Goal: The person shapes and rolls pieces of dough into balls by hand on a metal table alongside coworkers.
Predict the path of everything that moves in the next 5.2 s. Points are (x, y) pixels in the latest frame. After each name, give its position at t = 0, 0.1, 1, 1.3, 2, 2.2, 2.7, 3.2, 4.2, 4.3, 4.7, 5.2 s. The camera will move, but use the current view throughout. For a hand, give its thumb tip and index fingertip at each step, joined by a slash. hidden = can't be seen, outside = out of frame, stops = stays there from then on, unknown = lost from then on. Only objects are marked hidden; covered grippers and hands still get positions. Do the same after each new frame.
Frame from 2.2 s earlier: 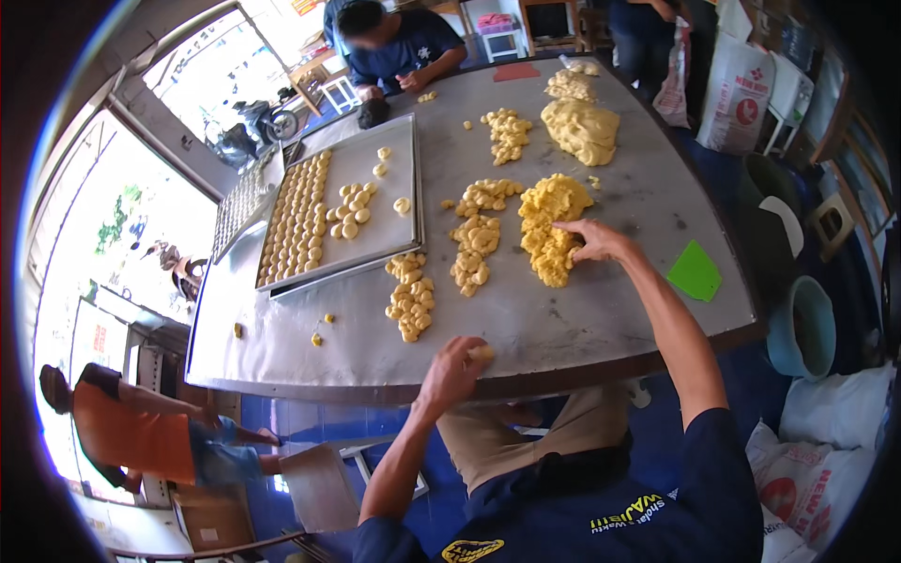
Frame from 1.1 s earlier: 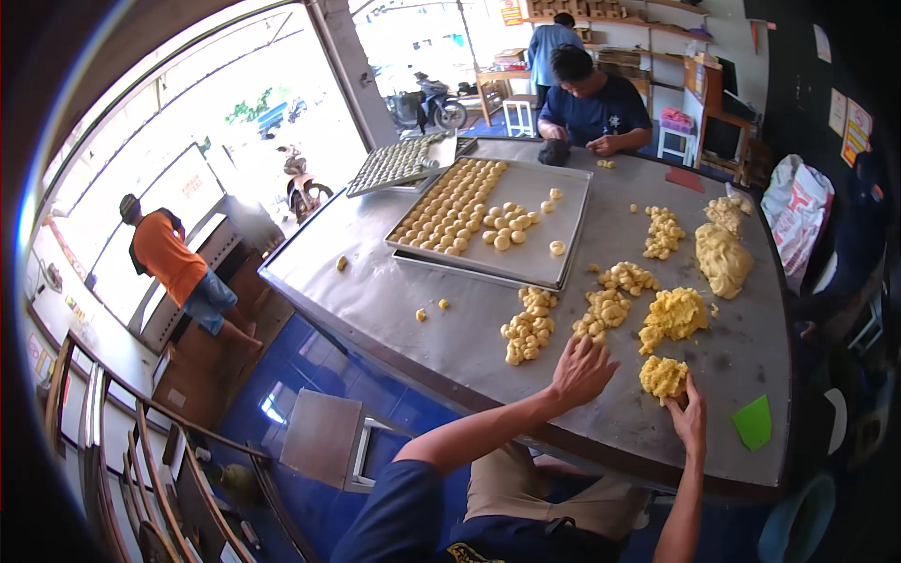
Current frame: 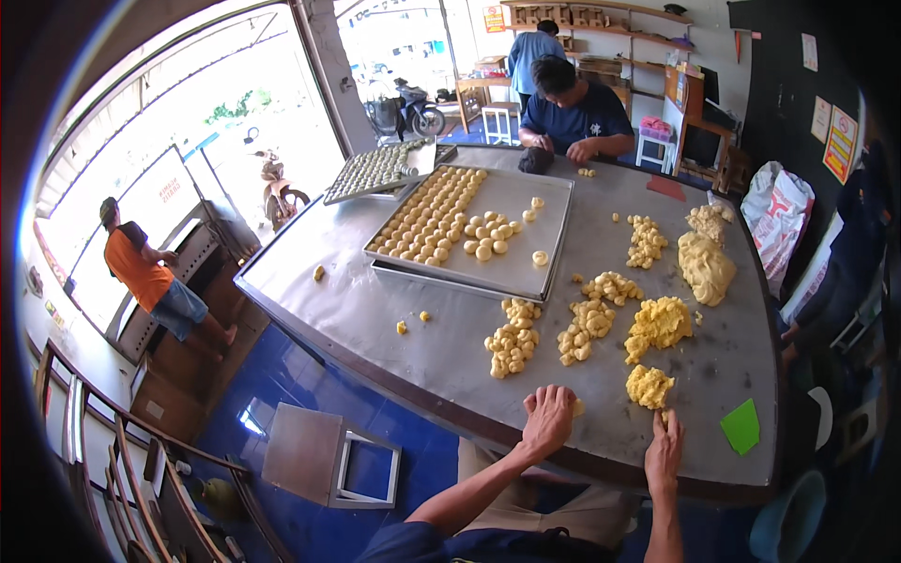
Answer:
pale dough piece: (576, 407) (576, 407) (558, 399) (561, 396) (592, 415) (595, 415) (596, 424) (574, 407) (560, 405) (560, 405) (538, 351) hidden
left hand: (569, 407)/(571, 392) (571, 400)/(570, 388) (563, 390)/(561, 385) (565, 385)/(563, 383) (596, 420)/(595, 408) (595, 424)/(594, 408) (606, 425)/(606, 410) (574, 378)/(588, 395) (574, 356)/(566, 359) (581, 358)/(572, 358) (546, 389)/(553, 371) (572, 348)/(563, 336)
right hand: (665, 428)/(668, 405) (664, 420)/(670, 401) (672, 412)/(673, 394) (677, 437)/(682, 414) (603, 418)/(604, 404) (599, 419)/(596, 411) (597, 416)/(610, 396) (655, 407)/(665, 389) (667, 417)/(663, 413) (664, 414)/(661, 409) (664, 405)/(676, 385) (652, 410)/(659, 392)

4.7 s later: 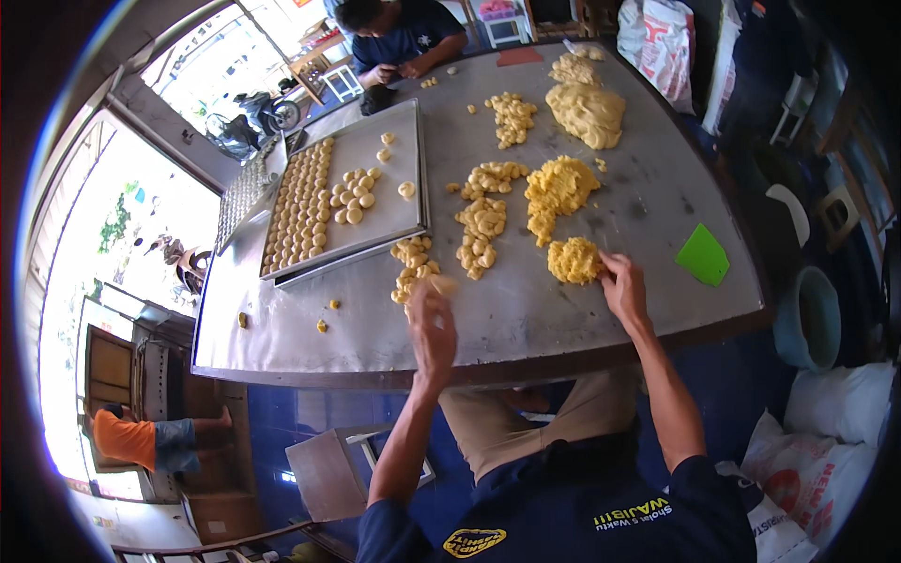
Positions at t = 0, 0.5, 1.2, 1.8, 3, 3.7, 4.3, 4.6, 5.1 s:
pale dough piece: hidden hidden (456, 271) hidden (517, 316) (543, 311) (517, 309) (504, 308) (497, 315)
left hand: (466, 316)/(463, 295) (477, 260)/(463, 253) (456, 265)/(453, 261) (522, 294)/(500, 280) (507, 301)/(502, 298) (540, 317)/(529, 302) (529, 300)/(535, 310) (502, 301)/(518, 307) (494, 307)/(492, 303)
right hand: (600, 272)/(603, 246) (590, 282)/(587, 261) (607, 281)/(604, 261) (609, 284)/(604, 268) (614, 316)/(600, 292) (540, 317)/(532, 301) (570, 265)/(565, 236) (594, 290)/(588, 269) (597, 297)/(589, 269)

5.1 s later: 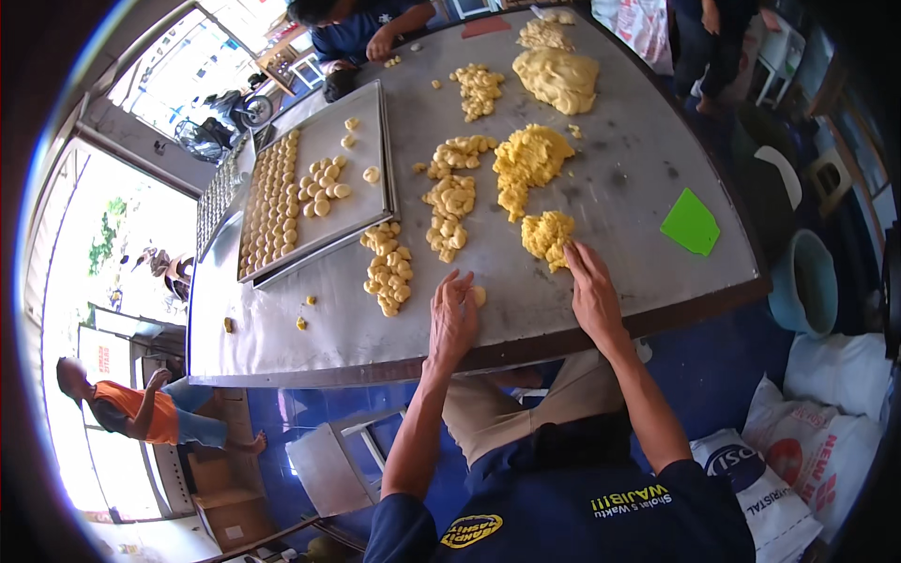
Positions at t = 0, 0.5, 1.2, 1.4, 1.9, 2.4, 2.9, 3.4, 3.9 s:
left hand: (473, 289)/(470, 284) (471, 247)/(463, 246) (358, 245)/(346, 250) (403, 214)/(379, 231) (424, 235)/(414, 229) (421, 230)/(418, 219) (480, 293)/(462, 290) (480, 261)/(464, 246) (473, 305)/(462, 293)
right hand: (581, 272)/(571, 242) (581, 273)/(570, 246) (572, 272)/(565, 243) (583, 272)/(579, 241) (572, 276)/(571, 249) (558, 259)/(556, 240) (591, 261)/(579, 236) (580, 267)/(572, 247) (587, 264)/(582, 243)

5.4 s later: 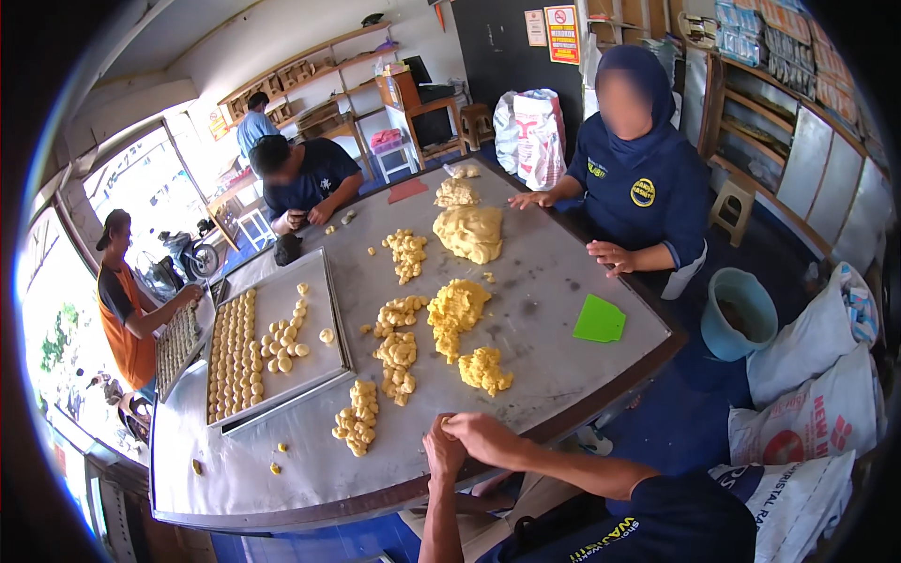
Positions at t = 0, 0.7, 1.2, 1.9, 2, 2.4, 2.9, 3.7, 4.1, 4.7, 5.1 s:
pale dough piece: hidden hidden hidden hidden hidden hidden (377, 389) (442, 444) (445, 436) (451, 424) (459, 417)
left hand: (463, 420)/(455, 414) (423, 410)/(440, 409) (439, 425)/(439, 424) (427, 430)/(423, 420) (428, 437)/(424, 426) (394, 376)/(389, 374) (378, 380)/(376, 376) (442, 398)/(428, 389) (440, 408)/(426, 397) (441, 418)/(442, 417) (462, 418)/(461, 419)
right hand: (455, 432)/(447, 430) (492, 386)/(483, 369) (509, 385)/(506, 370) (508, 383)/(505, 369) (511, 382)/(508, 369) (508, 384)/(501, 372) (503, 394)/(497, 368) (521, 372)/(511, 358) (516, 387)/(506, 376) (524, 405)/(515, 387) (466, 418)/(457, 405)

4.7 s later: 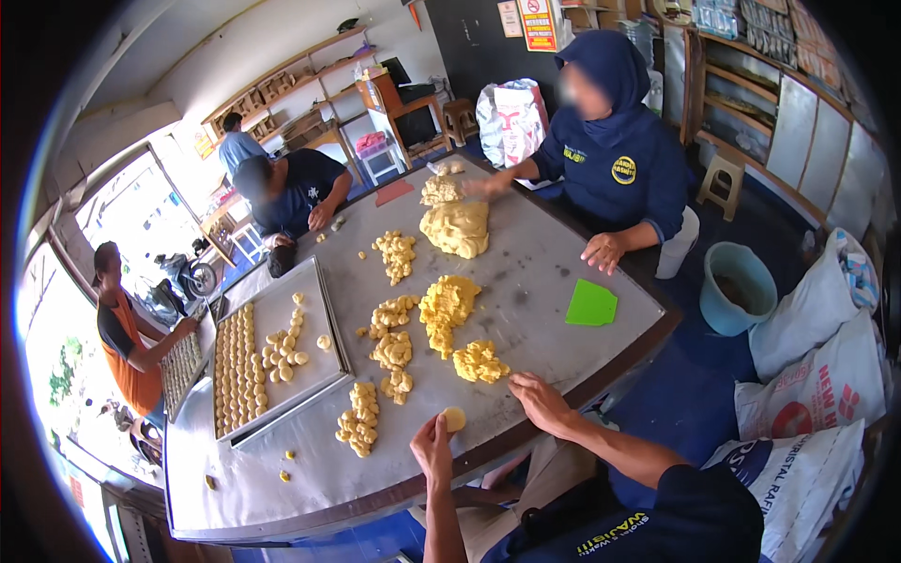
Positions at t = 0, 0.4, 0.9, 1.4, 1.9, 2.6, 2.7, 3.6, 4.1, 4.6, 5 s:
pale dough piece: (452, 418) (459, 411) (450, 432) (454, 418) (459, 421) (438, 420) (435, 420) (432, 437) (332, 366) hidden hidden
left hand: (442, 413)/(443, 412) (462, 412)/(462, 412) (465, 419)/(456, 413) (473, 409)/(458, 413) (479, 412)/(463, 411) (433, 410)/(449, 417) (429, 416)/(441, 418) (416, 394)/(409, 397) (380, 406)/(366, 393) (419, 393)/(409, 386) (420, 416)/(419, 411)
right hand: (523, 394)/(513, 377) (465, 411)/(455, 399) (454, 427)/(442, 411) (511, 371)/(507, 361) (509, 378)/(503, 371) (501, 378)/(489, 366) (506, 378)/(497, 365) (496, 368)/(490, 348) (501, 358)/(499, 347) (515, 371)/(507, 350) (512, 377)/(497, 356)

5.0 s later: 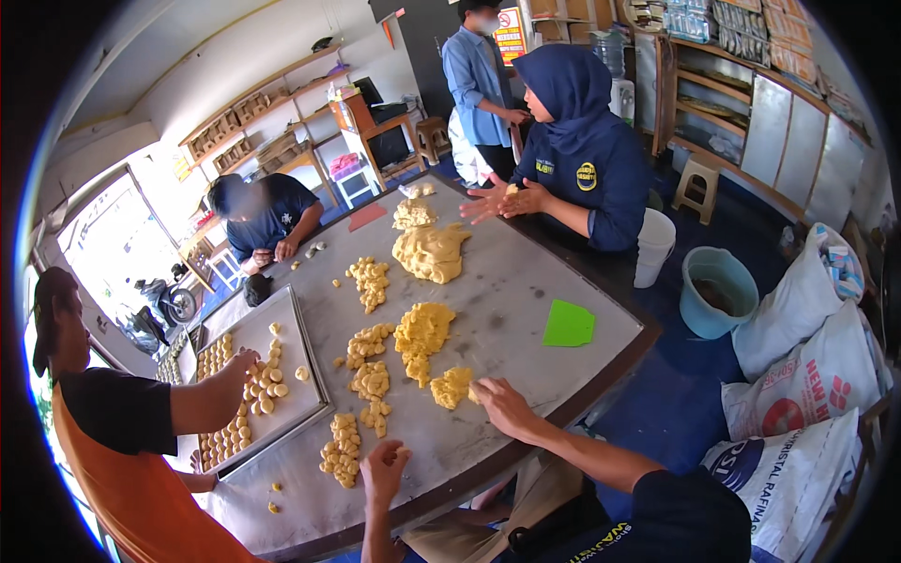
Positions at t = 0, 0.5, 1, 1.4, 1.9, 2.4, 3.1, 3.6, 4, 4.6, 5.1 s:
pale dough piece: (394, 449) (403, 453) (411, 457) (418, 460) (425, 445) (433, 446) (448, 453) (411, 445) (413, 452) (416, 461) (347, 426)
left hand: (398, 447)/(396, 442) (410, 424)/(398, 420) (412, 441)/(401, 435) (410, 453)/(406, 453) (418, 438)/(420, 436) (441, 439)/(438, 440) (459, 445)/(449, 438) (394, 442)/(413, 438) (420, 449)/(415, 443) (392, 421)/(390, 427) (346, 430)/(334, 417)
right hand: (487, 403)/(470, 383) (479, 404)/(471, 399) (496, 400)/(487, 385) (492, 395)/(491, 396) (497, 419)/(487, 410) (442, 445)/(428, 435) (442, 445)/(428, 423) (478, 407)/(467, 394) (485, 383)/(488, 373) (488, 396)/(487, 389) (484, 396)/(471, 384)

